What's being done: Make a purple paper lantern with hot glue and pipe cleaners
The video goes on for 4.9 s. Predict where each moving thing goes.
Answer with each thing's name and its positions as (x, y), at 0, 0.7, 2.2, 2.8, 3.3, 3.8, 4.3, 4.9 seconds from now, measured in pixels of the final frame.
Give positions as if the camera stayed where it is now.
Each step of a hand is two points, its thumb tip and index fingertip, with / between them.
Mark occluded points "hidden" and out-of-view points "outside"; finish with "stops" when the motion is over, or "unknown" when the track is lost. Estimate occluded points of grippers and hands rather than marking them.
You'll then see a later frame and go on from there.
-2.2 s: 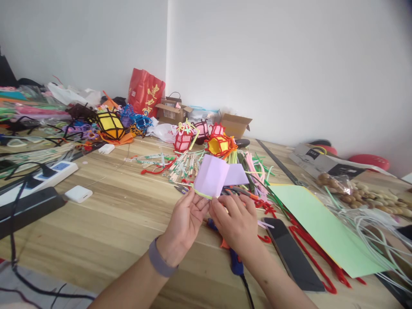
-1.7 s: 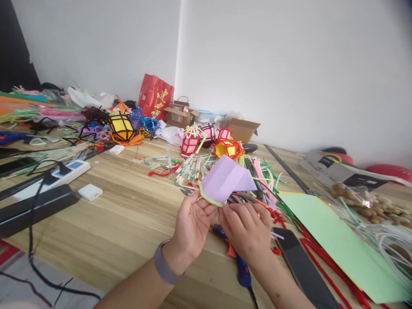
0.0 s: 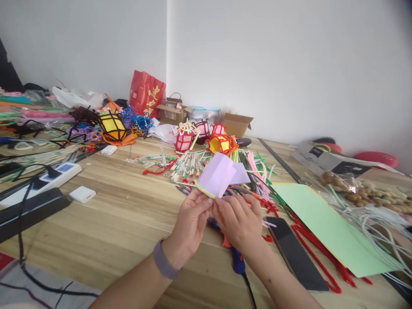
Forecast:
purple paper lantern body with green trim: (216, 176) (222, 177) (214, 173) (207, 175) (209, 172) (205, 172) (212, 174) (215, 173)
left hand: (217, 199)/(211, 187) (214, 198)/(210, 193) (207, 194)/(204, 189) (206, 193)/(202, 190) (211, 194)/(207, 191) (217, 199)/(214, 201) (221, 203)/(218, 197) (204, 190)/(202, 204)
right hand: (216, 202)/(216, 203) (215, 201)/(214, 203) (215, 203)/(210, 196) (207, 207)/(202, 202) (210, 199)/(210, 200) (214, 196)/(214, 201) (217, 196)/(221, 204) (219, 195)/(224, 206)

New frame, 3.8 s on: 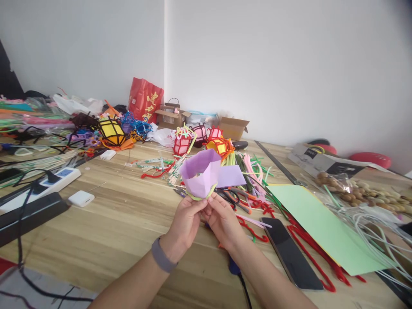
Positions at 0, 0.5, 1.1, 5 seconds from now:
purple paper lantern body with green trim: (200, 174) (207, 176) (210, 174) hidden
left hand: (211, 200)/(208, 202) (215, 203)/(212, 198) (199, 192)/(198, 205) (197, 195)/(188, 209)
right hand: (208, 197)/(209, 202) (211, 197)/(215, 205) (213, 196)/(218, 206) unknown

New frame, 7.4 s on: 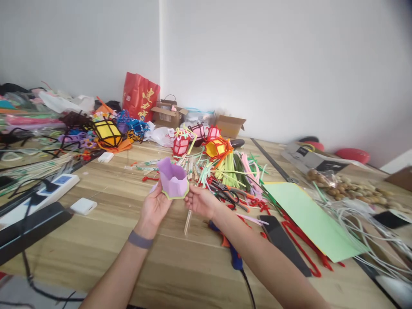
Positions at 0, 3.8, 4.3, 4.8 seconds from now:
purple paper lantern body with green trim: (173, 179) (163, 184) (146, 187) (146, 187)
bundle of light green pipe cleaners: (229, 173) (195, 190) (197, 189) (195, 179)
right hand: (188, 185)/(187, 189) (190, 187)/(193, 184) (194, 186)/(194, 187) (189, 176)/(190, 176)

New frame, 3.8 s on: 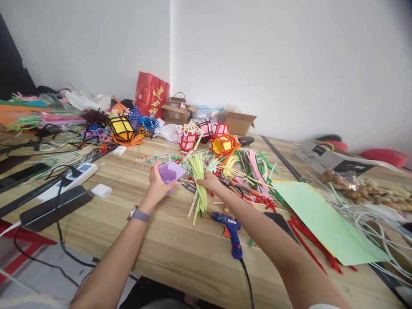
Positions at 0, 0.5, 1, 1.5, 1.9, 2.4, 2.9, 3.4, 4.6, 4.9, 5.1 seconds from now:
purple paper lantern body with green trim: (169, 175) (153, 177) stops
blue hot glue gun: (230, 228) (230, 228) (230, 228) (230, 228) (230, 228) (230, 228) (230, 228) (230, 228) (156, 205) (160, 204) (160, 204)
bundle of light green pipe cleaners: (199, 182) (201, 180) (200, 172) (194, 175) stops
pair of light green pipe cleaners: hidden hidden hidden hidden (237, 169) (251, 193) (271, 191) (265, 192) (294, 233) (255, 191) (236, 185)
left hand: (178, 182)/(159, 159) (206, 203)/(198, 190) (195, 187)/(191, 179) (177, 175)/(177, 170) (218, 199)/(216, 209) (215, 205)/(207, 216) (214, 205)/(216, 196) (217, 208)/(215, 217) (231, 240)/(236, 254) (214, 203)/(212, 211) (211, 201)/(207, 209)
right hand: (195, 180)/(198, 178) (199, 180)/(199, 181) (195, 170)/(196, 170) (202, 164)/(201, 166) (224, 180)/(226, 179) (226, 198)/(228, 197) (228, 198)/(229, 199) (227, 199)/(228, 199) (153, 217)/(157, 215) unknown

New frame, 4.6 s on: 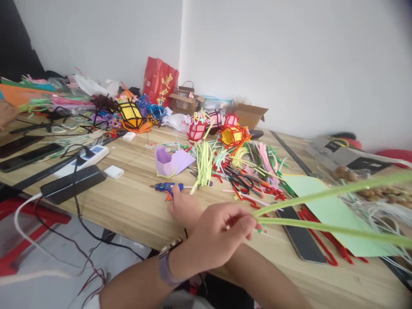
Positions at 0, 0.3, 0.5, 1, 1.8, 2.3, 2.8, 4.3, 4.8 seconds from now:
pair of light green pipe cleaners: (328, 210) (278, 174) (253, 170) (278, 232) (288, 221) (306, 224) (294, 238) (264, 238) (314, 200)
left hand: (256, 217)/(258, 231) (232, 185)/(229, 194) (227, 185)/(221, 193) (228, 198)/(221, 207) (229, 195)/(229, 198) (230, 190)/(232, 194) (232, 200)/(229, 200) (227, 196)/(223, 203) (222, 189)/(221, 194)

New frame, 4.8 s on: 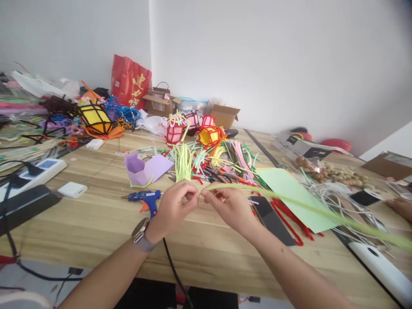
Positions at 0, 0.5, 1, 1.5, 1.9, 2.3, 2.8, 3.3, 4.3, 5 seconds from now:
pair of light green pipe cleaners: (277, 194) (234, 235) (235, 238) (224, 238) (243, 233) (229, 225) (230, 232) (257, 206) (234, 238) (237, 232)
left hand: (197, 193)/(197, 199) (198, 194)/(203, 190) (199, 195)/(202, 199) (198, 193)/(200, 198) (201, 194)/(199, 201) (199, 194)/(201, 197) (203, 193)/(198, 200) (202, 195)/(201, 201) (201, 194)/(203, 196) (205, 198)/(202, 203)
right hand: (202, 192)/(202, 202) (204, 192)/(204, 202) (204, 195)/(205, 205) (206, 194)/(201, 202) (205, 198)/(202, 197) (202, 194)/(204, 205) (209, 198)/(206, 199) (204, 196)/(205, 208) (201, 191)/(206, 209) (210, 201)/(203, 196)

